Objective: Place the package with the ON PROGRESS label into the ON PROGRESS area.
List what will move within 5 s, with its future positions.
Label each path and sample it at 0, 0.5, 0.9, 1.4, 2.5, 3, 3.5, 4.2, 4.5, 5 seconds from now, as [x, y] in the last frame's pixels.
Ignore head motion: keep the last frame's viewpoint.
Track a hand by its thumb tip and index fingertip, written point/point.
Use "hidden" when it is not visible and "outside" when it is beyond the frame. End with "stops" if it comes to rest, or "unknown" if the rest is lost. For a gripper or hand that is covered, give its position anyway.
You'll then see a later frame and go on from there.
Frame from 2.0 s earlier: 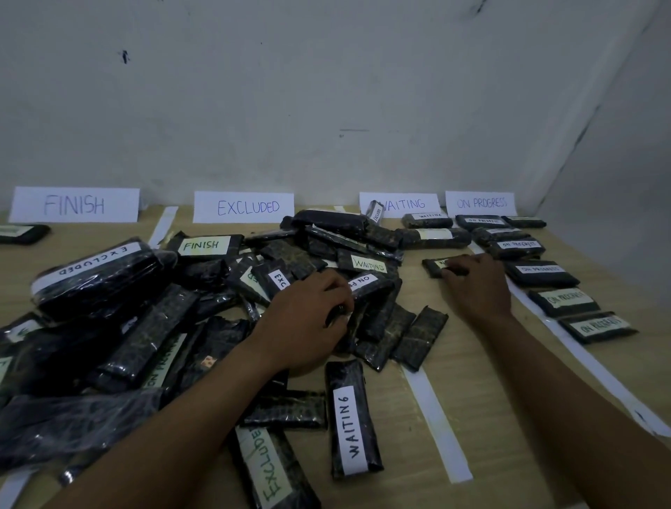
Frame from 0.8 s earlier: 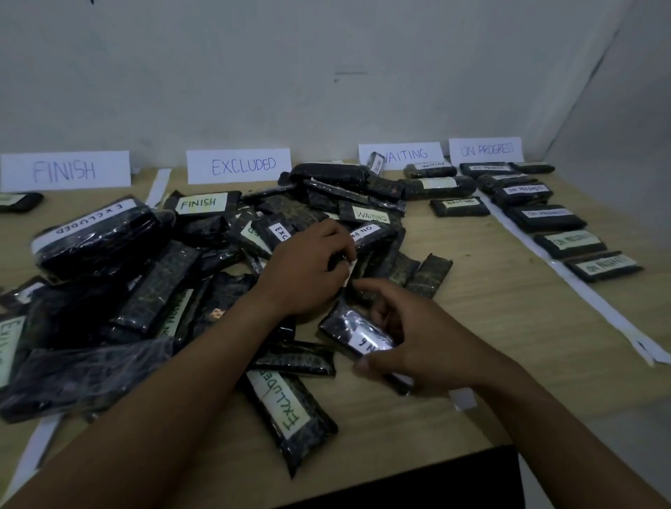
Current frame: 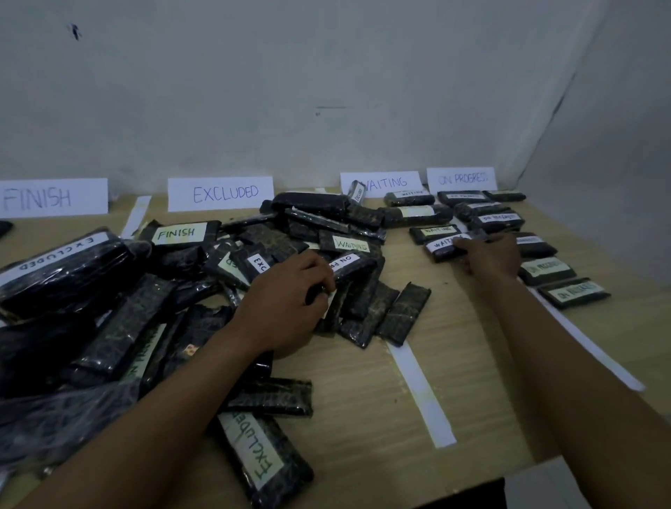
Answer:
wide black package, white ON PROGRESS label: [346, 265] [346, 265] [346, 265] [337, 267] [568, 286] [620, 328] [612, 322] [611, 326] [609, 323] [598, 317]
left hand: [324, 292]/[332, 290] [326, 291]/[331, 291] [310, 279]/[316, 281] [301, 272]/[304, 275] [450, 324]/[457, 320] [478, 358]/[482, 359] [479, 359]/[480, 357] [479, 359]/[480, 357] [478, 359]/[481, 357] [484, 318]/[493, 322]
right hand: [452, 234]/[483, 236] [443, 247]/[462, 241] [389, 252]/[396, 243] [336, 272]/[355, 248] [578, 268]/[579, 242] [615, 317]/[600, 301] [584, 310]/[596, 304] [584, 320]/[602, 315] [582, 318]/[604, 314] [559, 305]/[572, 294]

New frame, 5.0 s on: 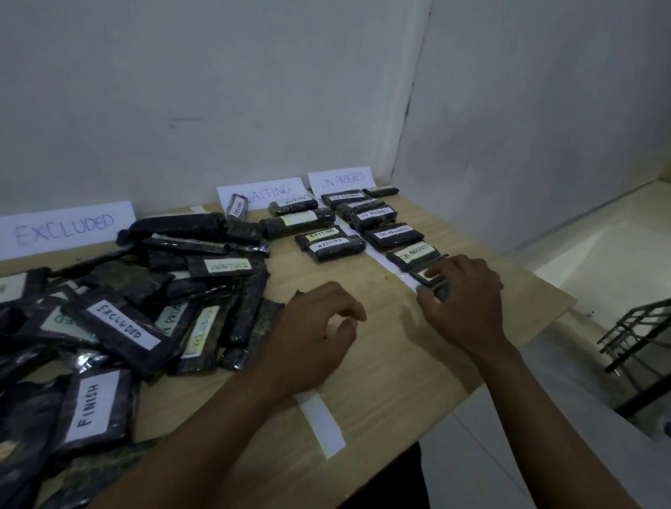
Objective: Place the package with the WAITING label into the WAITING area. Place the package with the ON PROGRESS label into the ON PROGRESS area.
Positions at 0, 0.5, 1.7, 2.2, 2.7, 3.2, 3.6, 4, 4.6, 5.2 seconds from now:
slim black package, pale ON PROGRESS label: [171, 320] hidden [177, 285] [290, 217] [422, 181] [395, 198] [391, 198] [391, 193] [393, 199] [393, 199]
black package, pale green WAITING label: [226, 267] [226, 267] [226, 267] [226, 267] [226, 267] [226, 267] [226, 267] [226, 267] [235, 260] [245, 252]
left hand: [352, 317]/[363, 318] [161, 326]/[165, 305] [77, 310]/[98, 298] [237, 272]/[246, 266] [352, 260]/[362, 259] [349, 263]/[356, 265] [352, 264]/[355, 268] [353, 262]/[354, 264] [269, 248]/[271, 256] [163, 316]/[171, 314]
right hand: [422, 287]/[431, 274] [197, 302]/[194, 298] [175, 313]/[166, 271] [295, 233]/[284, 196] [428, 175]/[430, 167] [406, 188]/[411, 192] [395, 196]/[399, 194] [398, 187]/[402, 187] [275, 234]/[268, 230] [241, 268]/[234, 231]

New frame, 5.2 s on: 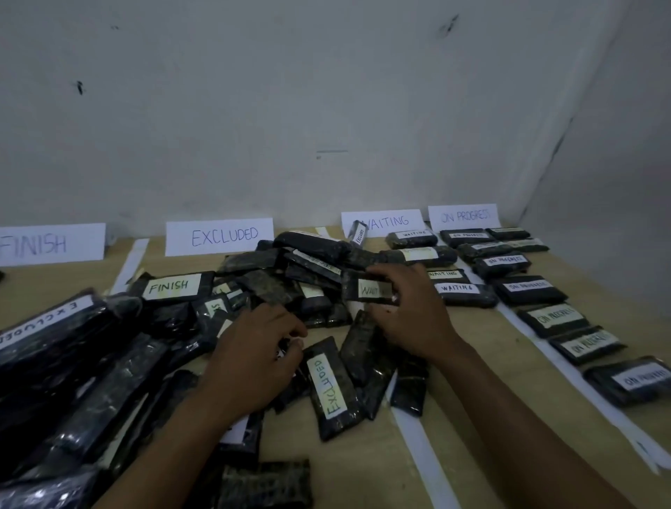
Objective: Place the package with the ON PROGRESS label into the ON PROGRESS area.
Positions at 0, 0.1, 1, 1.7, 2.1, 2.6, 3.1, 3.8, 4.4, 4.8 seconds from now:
black package, pale green WAITING label: [375, 289] [410, 291] [477, 321] [467, 311] stops
narrow black package, pale ON PROGRESS label: [411, 384] [411, 384] [411, 384] [411, 384] [411, 384] [433, 359] [453, 363] [535, 313] [583, 257] [542, 257]
left hand: [301, 339]/[304, 337] [301, 342]/[302, 338] [299, 347]/[304, 341] [300, 347]/[304, 343] [299, 347]/[302, 343] [299, 347]/[303, 345] [296, 348]/[303, 345] [384, 353]/[386, 355] [530, 357]/[526, 358] [527, 360]/[526, 355]
right hand: [369, 303]/[368, 265] [402, 305]/[400, 267] [465, 324]/[475, 312] [452, 323]/[463, 306] [450, 329]/[451, 313] [435, 364]/[422, 352] [457, 359]/[467, 341] [541, 325]/[552, 302] [589, 251]/[604, 246] [549, 248]/[560, 253]

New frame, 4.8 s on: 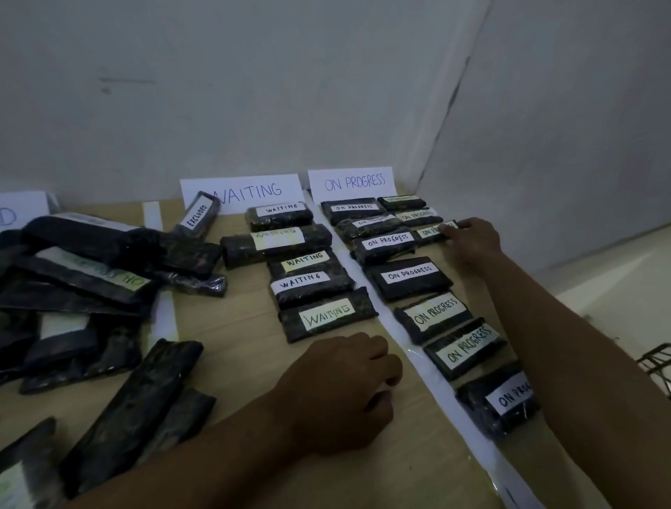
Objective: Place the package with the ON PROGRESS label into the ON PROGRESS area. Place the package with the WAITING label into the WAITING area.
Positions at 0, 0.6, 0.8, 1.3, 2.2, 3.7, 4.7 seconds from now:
long black package, pale green WAITING label: [134, 415] [134, 415] [134, 415] [134, 415] [143, 400] [346, 359] [351, 351]
flat black package, green-lettered ON PROGRESS label: [178, 425] [178, 425] [178, 425] [178, 425] [178, 425] [178, 425] [189, 452]
black package, yellow-green EXCLUDED label: [23, 477] [23, 477] [23, 477] [23, 477] [23, 477] [23, 477] [53, 453]
left hand: [389, 394]/[390, 383] [390, 392]/[390, 380] [387, 394]/[383, 386] outside/[158, 496] outside outside outside
right hand: [440, 223]/[453, 226] [433, 230]/[444, 223] [437, 230]/[446, 230] [248, 385]/[208, 362] [150, 453]/[162, 383] [337, 380]/[359, 342] [203, 436]/[181, 455]

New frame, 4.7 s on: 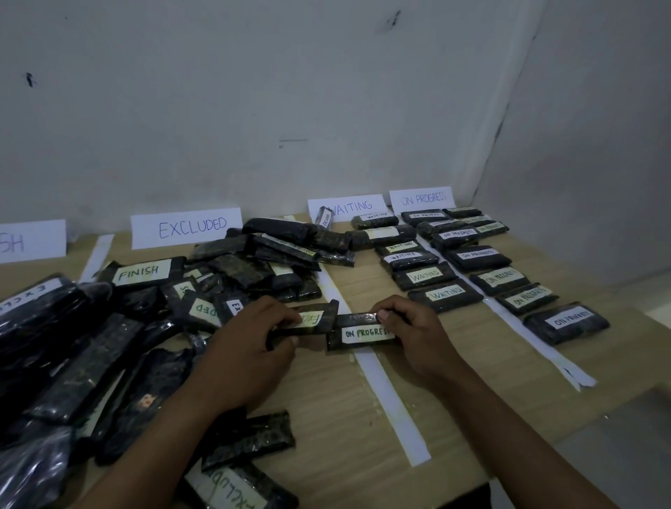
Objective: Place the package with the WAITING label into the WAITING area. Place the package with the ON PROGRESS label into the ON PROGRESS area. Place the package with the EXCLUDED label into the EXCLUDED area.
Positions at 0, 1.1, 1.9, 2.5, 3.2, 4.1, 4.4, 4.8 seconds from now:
flat black package, green-lettered ON PROGRESS label: [363, 332] [432, 289] [508, 235] [502, 238] stops
black package, yellow-green EXCLUDED label: [302, 320] hidden [299, 335] [299, 335] [299, 335] [335, 308] [334, 308] [324, 328]
left hand: [295, 337]/[301, 320] [352, 330]/[362, 333] [475, 332]/[466, 334] [475, 336]/[468, 332] [360, 366]/[368, 359] [237, 350]/[241, 331] stops
right hand: [379, 311]/[370, 319] [459, 283]/[455, 254] [524, 228]/[529, 224] [502, 234]/[508, 232] [343, 314]/[342, 305] [341, 320]/[342, 299] [357, 319]/[351, 299] [334, 316]/[355, 330]

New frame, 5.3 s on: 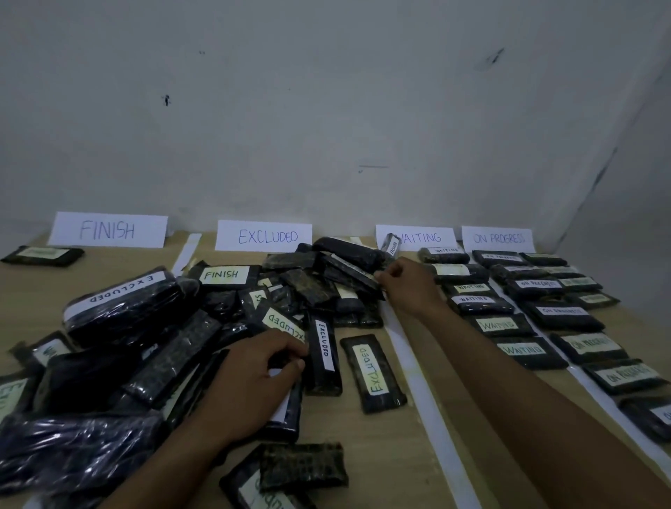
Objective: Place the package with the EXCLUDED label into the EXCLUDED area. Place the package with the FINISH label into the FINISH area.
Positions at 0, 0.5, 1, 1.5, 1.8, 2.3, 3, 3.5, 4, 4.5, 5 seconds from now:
long black package, pale green ON PROGRESS label: [350, 274] [359, 282] [513, 310] outside [624, 318] [629, 320] [601, 305] stops
thick black package, white EXCLUDED label: [348, 253] [348, 253] [348, 253] [348, 253] [348, 253] [348, 253] [348, 253] [345, 250] [273, 245] [256, 257] [256, 257]
black package, pale FINISH label: hidden hidden [356, 284] [356, 284] [356, 284] [356, 284] [356, 284] [356, 284] [356, 284] [361, 281] [375, 264]
left hand: [300, 360]/[308, 355] [300, 361]/[309, 356] [404, 376]/[407, 373] [536, 410]/[537, 399] [535, 408]/[531, 399] [537, 407]/[533, 398] [371, 321]/[375, 313] [331, 326]/[331, 327] stops
right hand: [376, 268]/[383, 279] [364, 296]/[370, 284] [524, 314]/[505, 286] outside [630, 320]/[650, 323] [644, 315]/[652, 312] [383, 257]/[388, 256] [352, 265]/[362, 245] [286, 250]/[294, 228] [348, 270]/[341, 256] [382, 261]/[377, 254]

